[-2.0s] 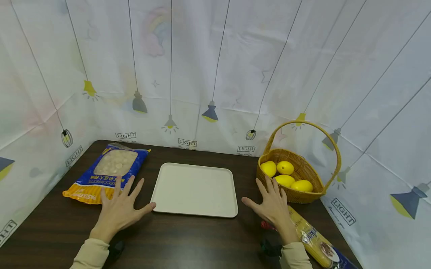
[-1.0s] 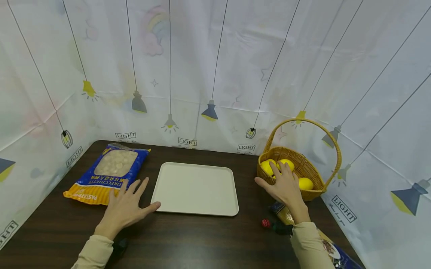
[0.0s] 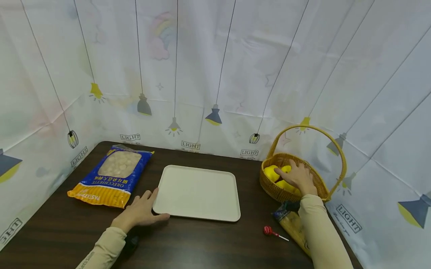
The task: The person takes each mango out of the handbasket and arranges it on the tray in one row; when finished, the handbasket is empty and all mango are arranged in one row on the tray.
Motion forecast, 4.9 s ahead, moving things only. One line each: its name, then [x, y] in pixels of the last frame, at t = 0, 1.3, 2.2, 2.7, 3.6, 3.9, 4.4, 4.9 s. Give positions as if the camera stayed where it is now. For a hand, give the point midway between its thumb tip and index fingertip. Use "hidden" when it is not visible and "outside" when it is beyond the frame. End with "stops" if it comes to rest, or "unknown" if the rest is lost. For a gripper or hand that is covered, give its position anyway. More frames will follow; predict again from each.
yellow mango: [287, 170] [287, 168] [257, 161] [222, 165] [186, 176] [179, 176] [174, 174] [169, 173]
right hand: [288, 163] [290, 165] [262, 162] [228, 166] [193, 176] [186, 177] [181, 176] [176, 175]

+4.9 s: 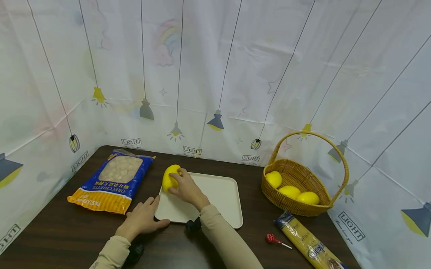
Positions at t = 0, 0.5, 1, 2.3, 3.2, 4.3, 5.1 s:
right hand: [178, 180] [181, 179] [205, 172] [270, 167] [284, 168] [279, 174] [285, 169]

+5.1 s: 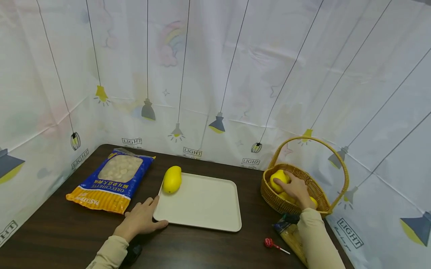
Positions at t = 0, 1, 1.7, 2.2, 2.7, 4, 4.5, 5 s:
yellow mango: [279, 181] [268, 177] [240, 181] [218, 187] [206, 188] [190, 183] stops
right hand: [285, 173] [274, 170] [247, 175] [225, 181] [213, 182] [197, 177] [205, 173] [235, 171]

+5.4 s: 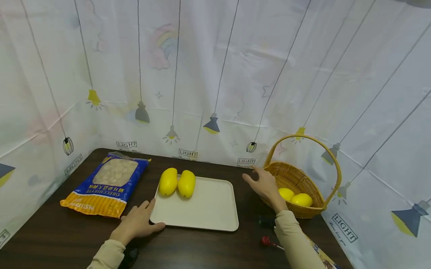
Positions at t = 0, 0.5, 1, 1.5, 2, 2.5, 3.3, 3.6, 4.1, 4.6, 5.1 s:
yellow mango: [285, 195] [285, 195] [285, 195] [285, 195] [287, 188] [286, 188] [284, 188] [284, 187] [288, 177] [278, 166] [261, 169]
right hand: [254, 170] [283, 175] [297, 180] [292, 181] [288, 182] [287, 184] [287, 185] [287, 184] [295, 172] [285, 163] [269, 163]

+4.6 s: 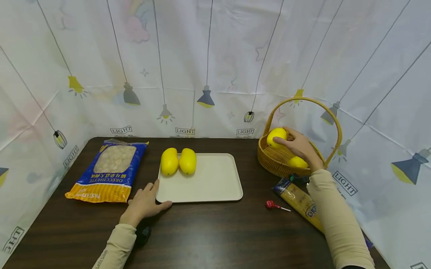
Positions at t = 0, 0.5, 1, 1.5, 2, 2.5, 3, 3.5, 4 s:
yellow mango: [277, 137] [260, 141] [235, 151] [213, 163] [205, 164] stops
right hand: [284, 132] [268, 135] [240, 146] [219, 158] [210, 159] [209, 158] [211, 155] [226, 150] [247, 145]

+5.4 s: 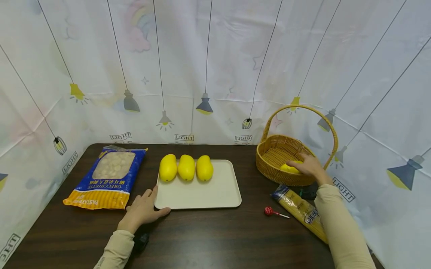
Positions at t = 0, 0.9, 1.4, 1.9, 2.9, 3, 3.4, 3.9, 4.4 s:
yellow mango: [292, 169] [291, 166] [291, 163] [290, 158] [268, 147] [265, 147] [252, 149] [231, 161] [224, 168]
right hand: [298, 156] [293, 161] [293, 159] [293, 153] [271, 144] [268, 144] [255, 147] [235, 158] [228, 165]

